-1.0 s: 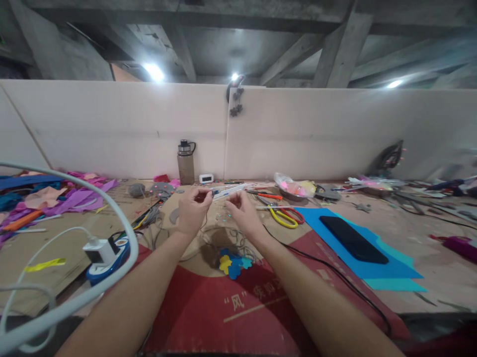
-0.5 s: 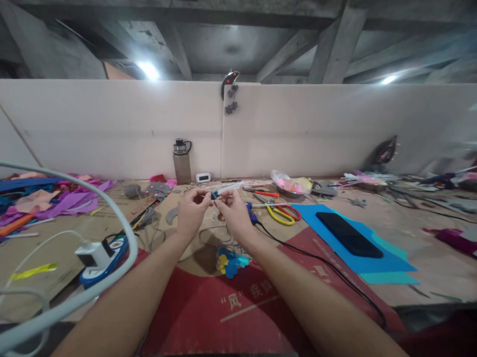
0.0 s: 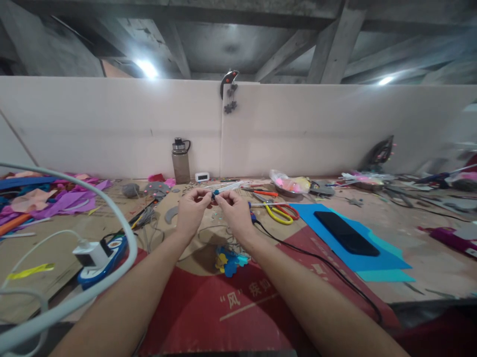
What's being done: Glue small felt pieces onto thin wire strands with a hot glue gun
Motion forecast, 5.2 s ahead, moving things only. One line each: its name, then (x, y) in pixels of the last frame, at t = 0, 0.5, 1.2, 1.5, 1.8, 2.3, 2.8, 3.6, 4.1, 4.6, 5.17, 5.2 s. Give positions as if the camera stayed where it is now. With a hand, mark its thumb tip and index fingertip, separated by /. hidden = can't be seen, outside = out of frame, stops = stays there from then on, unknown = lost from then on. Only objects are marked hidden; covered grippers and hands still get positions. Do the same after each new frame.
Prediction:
left hand: (212, 193)/(212, 194) (214, 195)/(214, 197) (218, 195)/(218, 197) (217, 197)/(215, 199) (217, 195)/(216, 199) (217, 199)/(218, 201) (221, 199)/(220, 198) (205, 191)/(204, 191) (210, 193)/(209, 194) (210, 191)/(209, 190) (213, 195)/(213, 196) (214, 195)/(213, 196)
right hand: (218, 196)/(217, 200) (219, 196)/(223, 204) (221, 196)/(222, 198) (218, 198)/(219, 201) (221, 198)/(221, 201) (219, 200)/(220, 203) (223, 198)/(225, 203) (217, 207)/(216, 213) (217, 207)/(218, 206) (216, 208)/(215, 213) (212, 209)/(214, 212) (212, 210)/(215, 214)

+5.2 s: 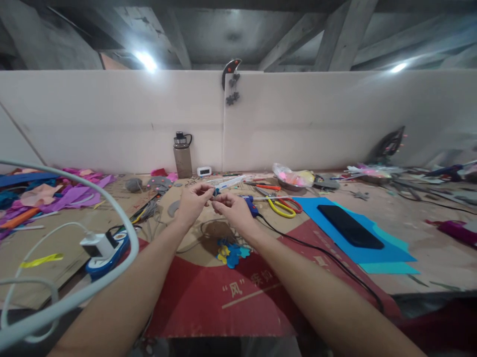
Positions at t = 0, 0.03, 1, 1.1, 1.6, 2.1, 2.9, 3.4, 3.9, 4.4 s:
blue hot glue gun: (250, 203) (250, 203) (244, 201) (243, 201) (249, 168) (229, 181) stops
small blue felt piece on a thin wire strand: (216, 191) (216, 191) (204, 184) stops
left hand: (215, 188)/(214, 190) (215, 189)/(214, 190) (203, 182)/(201, 183) (202, 181)/(201, 183) (196, 180)/(195, 182) (197, 180)/(197, 181) (201, 180)/(200, 183) stops

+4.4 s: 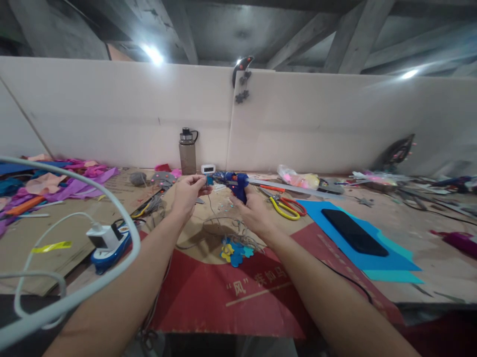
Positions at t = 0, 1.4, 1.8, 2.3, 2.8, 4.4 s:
blue hot glue gun: (237, 181) hidden hidden hidden hidden (245, 202)
small blue felt piece on a thin wire strand: (209, 180) (221, 186) (223, 186) (225, 191) (225, 195) hidden
left hand: (208, 177)/(206, 179) (221, 184)/(219, 185) (222, 184)/(220, 186) (227, 188)/(224, 190) (228, 193)/(228, 193) unknown
right hand: (233, 196)/(231, 190) (226, 189)/(226, 188) (226, 190)/(223, 189) (231, 188)/(228, 187) (230, 190)/(228, 191) (241, 185)/(238, 190)

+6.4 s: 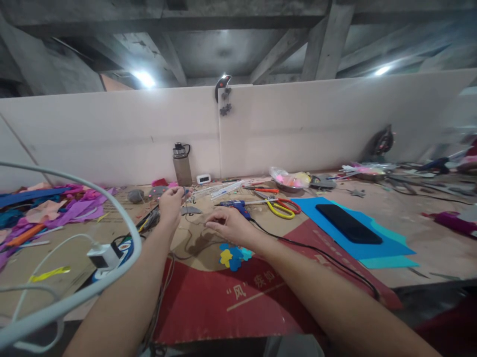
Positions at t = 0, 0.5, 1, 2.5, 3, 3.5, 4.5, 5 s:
blue hot glue gun: (237, 206) (237, 206) (237, 206) (234, 206) (234, 207) (237, 195) (239, 192) (237, 197)
small blue felt piece on a thin wire strand: (186, 192) (187, 194) (184, 191) (188, 193) (191, 195) (192, 195) (195, 195) (197, 196)
left hand: (184, 189)/(184, 189) (187, 190)/(186, 189) (183, 189)/(182, 186) (187, 188)/(188, 189) (192, 190)/(191, 191) (191, 189)/(192, 190) (194, 190)/(193, 192) (197, 191)/(196, 194)
right hand: (207, 226)/(204, 228) (207, 236)/(212, 246) (208, 233)/(215, 246) (239, 213)/(241, 212) (241, 213)/(242, 210) (243, 204)/(244, 196) (237, 206)/(238, 202) (237, 208)/(239, 205)

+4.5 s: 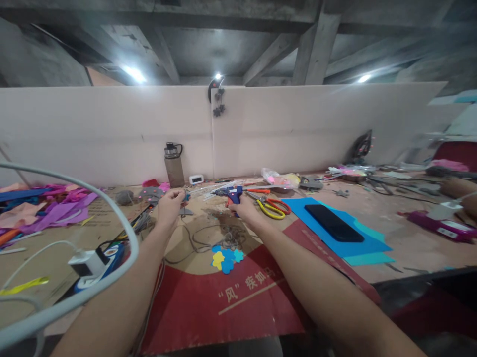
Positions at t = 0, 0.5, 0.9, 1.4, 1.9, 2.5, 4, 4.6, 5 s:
blue hot glue gun: (232, 193) (229, 199) (236, 195) (237, 209) (237, 209) (237, 209) (237, 209) (237, 209) (231, 208)
small blue felt piece on a thin wire strand: (187, 196) (189, 198) (190, 201) (196, 196) (210, 200) (214, 203) (214, 207) (165, 189) (187, 189)
left hand: (186, 192)/(186, 193) (190, 192)/(189, 195) (192, 195)/(190, 198) (195, 195)/(194, 193) (208, 201)/(210, 200) (213, 201)/(212, 201) (215, 204)/(214, 205) (165, 189)/(165, 188) (183, 187)/(182, 188)
right hand: (230, 207)/(231, 203) (230, 210)/(232, 207) (234, 207)/(235, 201) (228, 200)/(228, 199) (215, 203)/(217, 200) (218, 200)/(217, 203) (218, 204)/(216, 206) (200, 230)/(192, 234) (234, 205)/(236, 207)

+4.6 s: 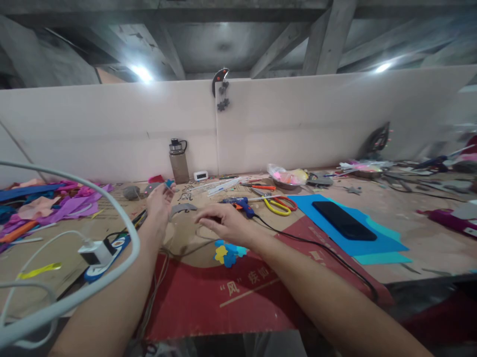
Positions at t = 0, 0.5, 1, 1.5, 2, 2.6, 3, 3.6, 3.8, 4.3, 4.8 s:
blue hot glue gun: (240, 204) (234, 202) (241, 183) (232, 185) (222, 188) (222, 189) (222, 188) (221, 190) (220, 190) (234, 196) (247, 203)
small blue felt piece on a thin wire strand: (169, 183) (190, 183) (194, 187) (196, 188) (199, 189) (199, 190) (199, 190) (198, 189) (195, 187) (199, 187) (210, 193)
left hand: (169, 184)/(169, 183) (186, 182)/(185, 182) (192, 186)/(192, 187) (192, 187)/(193, 188) (196, 187)/(195, 188) (196, 187)/(195, 189) (197, 188)/(195, 189) (196, 188)/(195, 188) (192, 186)/(191, 187) (194, 186)/(195, 185) (206, 193)/(209, 191)
right hand: (201, 223)/(194, 227) (238, 200)/(240, 202) (239, 197)/(239, 191) unknown

